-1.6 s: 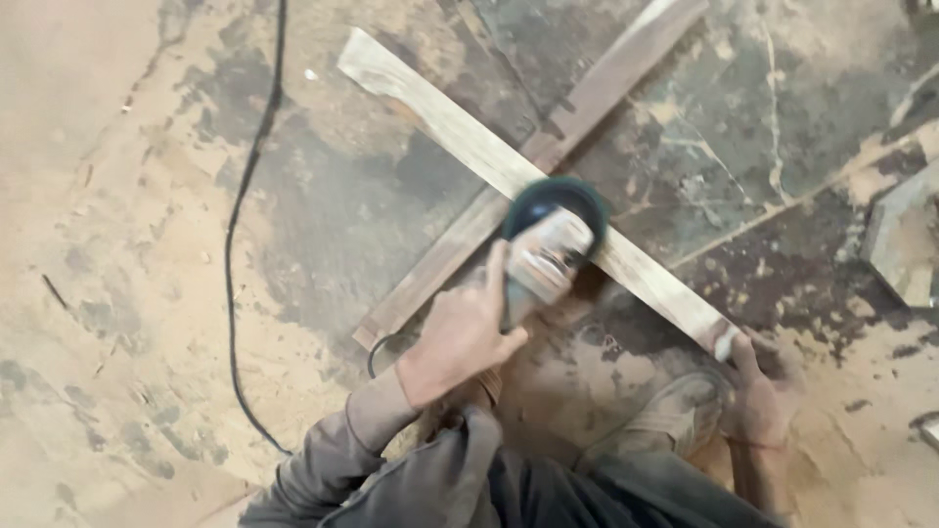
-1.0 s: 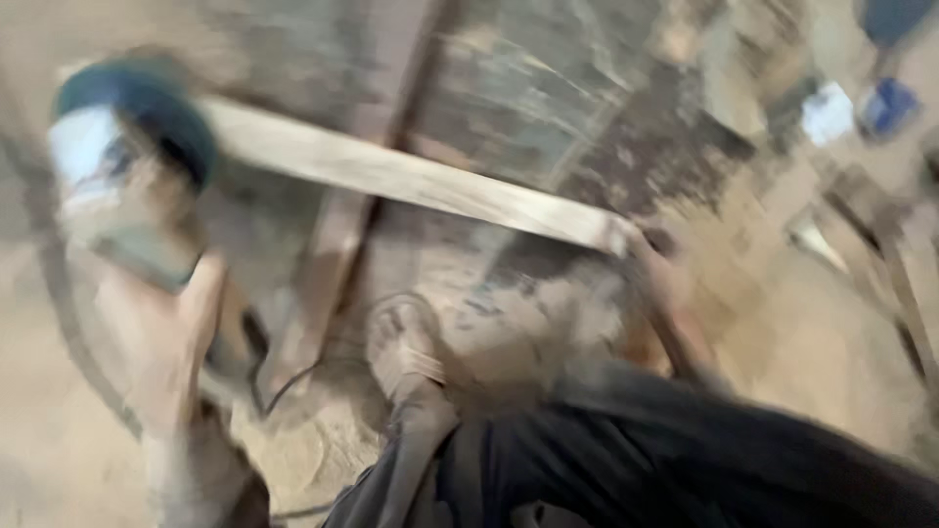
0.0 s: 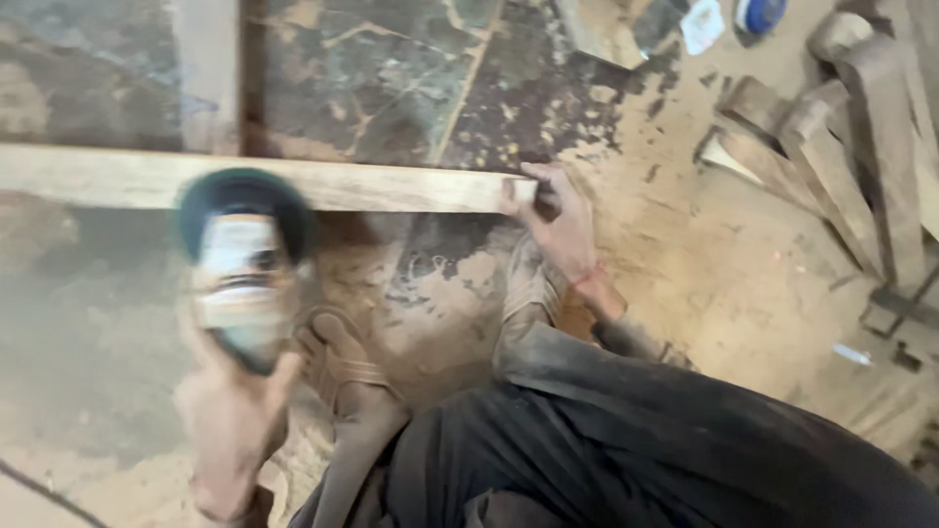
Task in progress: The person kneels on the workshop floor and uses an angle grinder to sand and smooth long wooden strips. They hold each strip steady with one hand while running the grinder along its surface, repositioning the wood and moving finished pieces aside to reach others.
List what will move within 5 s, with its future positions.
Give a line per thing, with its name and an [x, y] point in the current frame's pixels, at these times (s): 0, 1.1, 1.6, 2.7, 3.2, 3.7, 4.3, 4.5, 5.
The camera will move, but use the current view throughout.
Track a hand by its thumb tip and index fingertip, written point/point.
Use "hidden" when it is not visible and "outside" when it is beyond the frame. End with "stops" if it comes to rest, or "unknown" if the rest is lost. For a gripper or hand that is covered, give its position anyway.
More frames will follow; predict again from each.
angle grinder with green disc: [245, 301] outside outside [377, 266] [64, 372] [102, 329] outside outside [213, 167]
pale shaped wooden strip: [293, 183] [268, 110] [279, 122] [280, 152] [278, 117] [292, 52] [277, 54] [275, 56] [297, 87]
left hand: [290, 358]/[185, 305] [55, 319]/outside outside [391, 325]/[314, 242] [156, 378]/[33, 376] [174, 351]/[76, 337] outside outside [254, 224]/[147, 146]
right hand: [511, 201]/[520, 172] [510, 192]/[511, 144] [519, 173]/[508, 140] [543, 198]/[533, 159] [527, 196]/[517, 168] [542, 172]/[530, 165] [505, 185]/[512, 144] [509, 187]/[517, 146] [514, 200]/[526, 160]

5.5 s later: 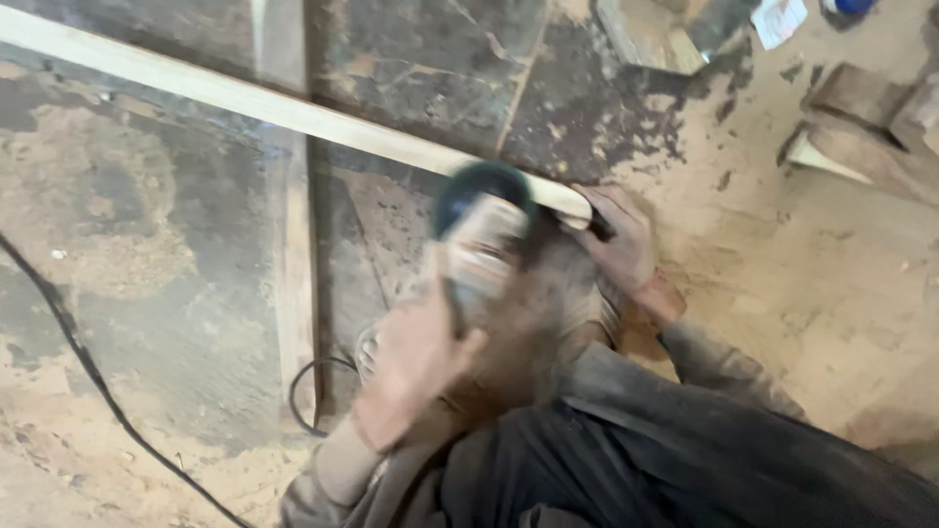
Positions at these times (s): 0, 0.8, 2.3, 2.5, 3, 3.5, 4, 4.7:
angle grinder with green disc: [477, 271] [491, 276] hidden [106, 424] [181, 350] [213, 245] [449, 278] [249, 258]
pale shaped wooden strip: [301, 117] [346, 138] [525, 148] [478, 204] [474, 197] [485, 192] [508, 199] [488, 189]
left hand: [469, 332]/[413, 251] [487, 340]/[441, 246] unknown
right hand: [564, 225]/[571, 186] [584, 229]/[585, 201] [495, 199]/[480, 161] [473, 208]/[469, 183] [472, 208]/[455, 216] [601, 226]/[604, 198] [615, 220]/[610, 195] [606, 218]/[605, 191]

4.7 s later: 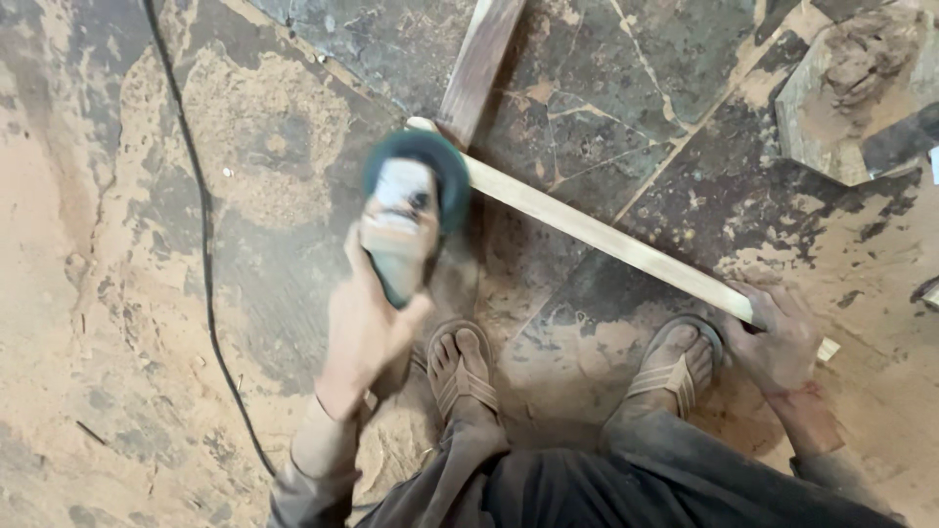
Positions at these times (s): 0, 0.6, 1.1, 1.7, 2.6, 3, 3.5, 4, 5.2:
angle grinder with green disc: [401, 235] [465, 264] [499, 274] [277, 310] [366, 189] [485, 253] [598, 294] [382, 170] [514, 281]
pale shaped wooden strip: [609, 239] [593, 241] [608, 240] [602, 208] [593, 214] [565, 208] [570, 194] [594, 209] [523, 181]
left hand: [424, 285]/[351, 214] [486, 322]/[423, 242] [499, 335]/[453, 253] [320, 333]/[257, 298] [400, 229]/[324, 168] [504, 313]/[445, 231] [572, 361]/[547, 260] [409, 232]/[335, 164] [518, 346]/[482, 258]
right hand: [720, 302]/[729, 277] [720, 313]/[735, 289] [721, 304]/[731, 277] [665, 272]/[680, 230] [733, 325]/[751, 294] [733, 334]/[752, 302] [740, 321]/[748, 287] [728, 319]/[745, 288] [751, 323]/[756, 301]

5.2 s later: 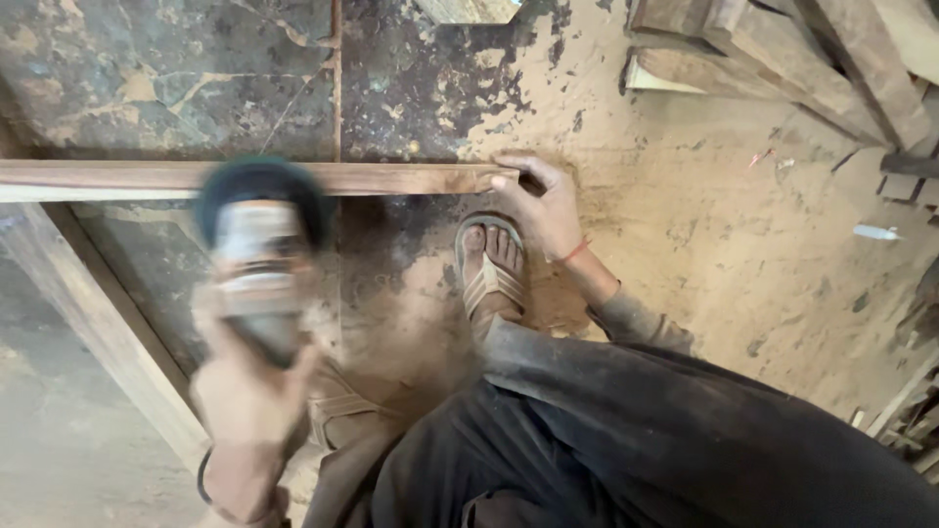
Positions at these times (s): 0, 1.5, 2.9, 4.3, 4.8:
angle grinder with green disc: [261, 286] [21, 510] [100, 271] outside outside
pale shaped wooden strip: [191, 180] [293, 161] [261, 159] [274, 155] [277, 129]
left hand: [312, 342]/[204, 288] [113, 490]/outside [173, 320]/outside [52, 457]/outside [14, 337]/outside
right hand: [500, 182]/[496, 159] [343, 149]/[338, 145] [472, 199]/[464, 170] [477, 212]/[452, 193] [487, 173]/[484, 152]

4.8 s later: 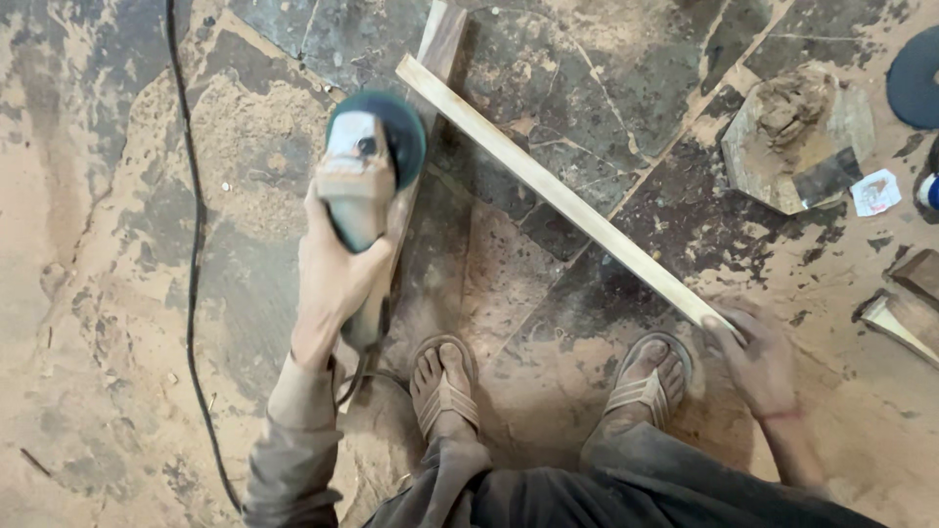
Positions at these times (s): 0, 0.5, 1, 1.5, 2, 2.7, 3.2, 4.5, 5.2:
angle grinder with green disc: [358, 194] [375, 143] [585, 307] [486, 209] [274, 276] [197, 368] [213, 375] [352, 264] [338, 292]
pale shaped wooden strip: [565, 201] [561, 215] [521, 190] [558, 206] [569, 165] [499, 252] [499, 252] [534, 262] [533, 252]
darker brown wooden plank: [411, 169] [411, 169] [411, 169] [411, 169] [411, 169] [411, 169] [429, 275] [410, 221] [410, 221]
left hand: [391, 225]/[315, 170] [402, 191]/[358, 134] [580, 370]/[553, 290] [484, 269]/[445, 188] [313, 305]/[267, 273] [241, 391]/[180, 365] [258, 400]/[202, 373] [358, 303]/[343, 258] [342, 324]/[339, 260]
right hand: [706, 320]/[708, 303] [728, 342]/[727, 332] [737, 355]/[732, 336] [739, 346]/[733, 326] [682, 290]/[691, 248] [434, 278]/[402, 242] [396, 320]/[356, 300] [510, 262]/[503, 218] [506, 260]/[503, 215]

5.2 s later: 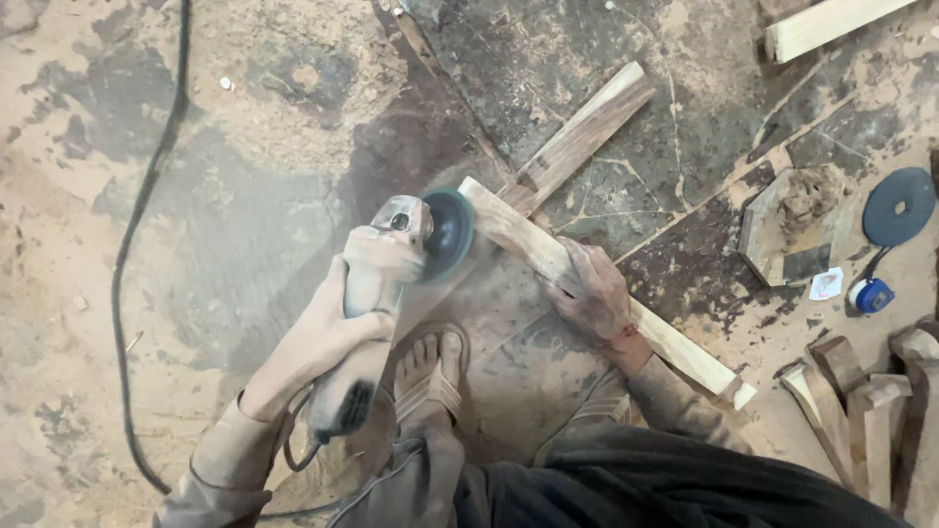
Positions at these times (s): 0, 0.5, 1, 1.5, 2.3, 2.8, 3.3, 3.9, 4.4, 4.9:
angle grinder with green disc: [380, 276] [381, 279] [393, 277] [425, 261] [386, 267] [372, 278] [382, 272] [412, 251] [432, 252] [431, 264]
left hand: [386, 317]/[381, 237] [391, 323]/[366, 250] [403, 320]/[365, 237] [424, 323]/[379, 232] [386, 306]/[392, 240] [370, 304]/[389, 256] [387, 314]/[385, 244] [415, 305]/[386, 228] [423, 316]/[382, 228] [423, 324]/[383, 233]

